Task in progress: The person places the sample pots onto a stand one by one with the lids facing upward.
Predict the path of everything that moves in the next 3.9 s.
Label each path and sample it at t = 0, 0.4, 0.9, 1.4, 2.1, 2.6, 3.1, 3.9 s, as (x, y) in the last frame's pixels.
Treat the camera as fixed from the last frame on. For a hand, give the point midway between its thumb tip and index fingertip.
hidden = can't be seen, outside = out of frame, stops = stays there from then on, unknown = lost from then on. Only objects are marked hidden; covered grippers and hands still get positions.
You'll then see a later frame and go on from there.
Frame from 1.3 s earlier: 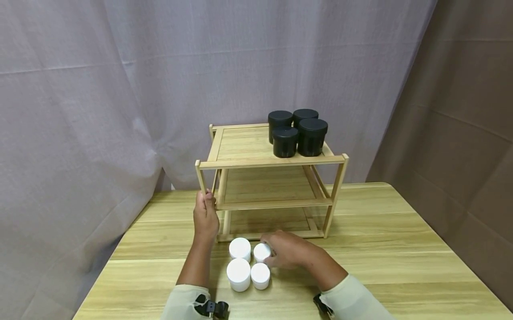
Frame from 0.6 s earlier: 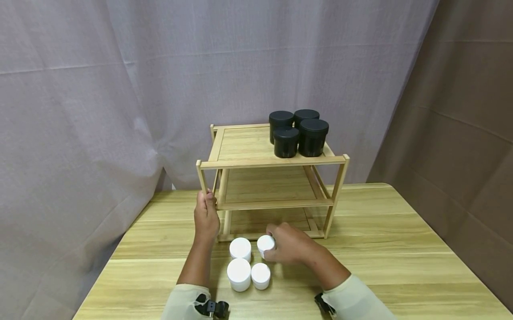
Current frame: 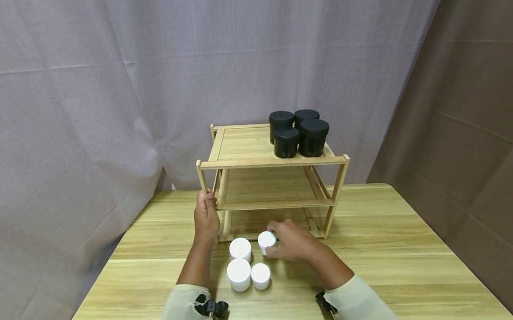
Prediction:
small white pot: (267, 242) (267, 241) (269, 240) (270, 239) (272, 233) (272, 225) (271, 215) (258, 202)
right hand: (277, 243) (277, 241) (278, 240) (280, 239) (283, 234) (284, 227) (283, 215) (270, 201)

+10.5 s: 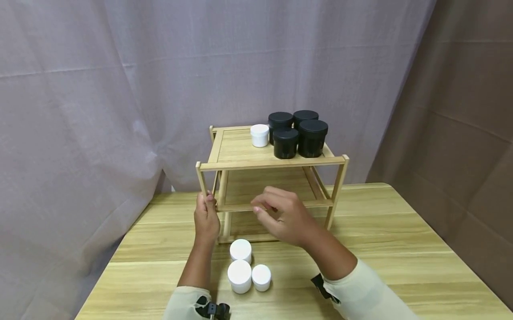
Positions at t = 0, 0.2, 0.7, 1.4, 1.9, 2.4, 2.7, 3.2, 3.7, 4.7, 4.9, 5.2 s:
small white pot: (261, 277) (261, 277) (261, 277) (261, 277) (261, 277) (261, 277) (261, 277) (261, 276) (261, 276) (261, 269) (260, 266) (260, 262)
right hand: (263, 209) (264, 219) (262, 232) (264, 250) (265, 269) (266, 271) (267, 273) (269, 276) (270, 277) (268, 268) (269, 265) (269, 263)

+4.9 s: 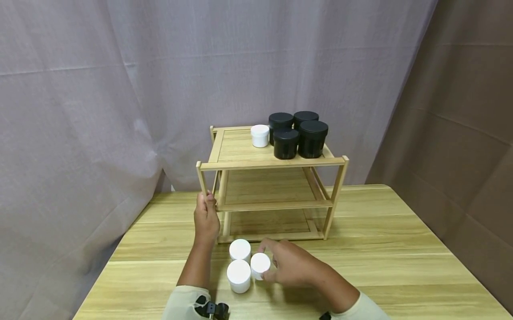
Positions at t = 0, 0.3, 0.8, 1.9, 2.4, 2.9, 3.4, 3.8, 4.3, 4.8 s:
small white pot: (260, 266) (260, 262) (261, 255) (262, 242) (262, 240) (263, 238) (266, 232) (265, 225) (264, 206) (264, 186)
right hand: (268, 265) (268, 262) (268, 255) (270, 240) (270, 237) (272, 236) (275, 229) (273, 222) (273, 203) (272, 182)

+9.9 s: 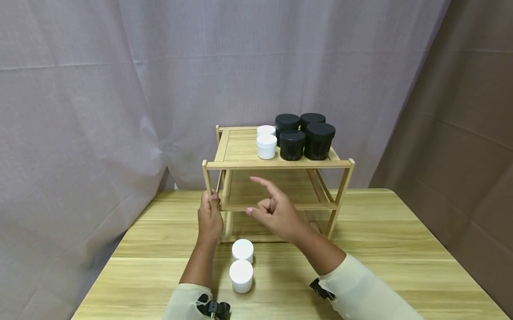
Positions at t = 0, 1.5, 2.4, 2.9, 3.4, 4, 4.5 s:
right hand: (258, 194) (254, 231) (255, 246) (253, 247) stops

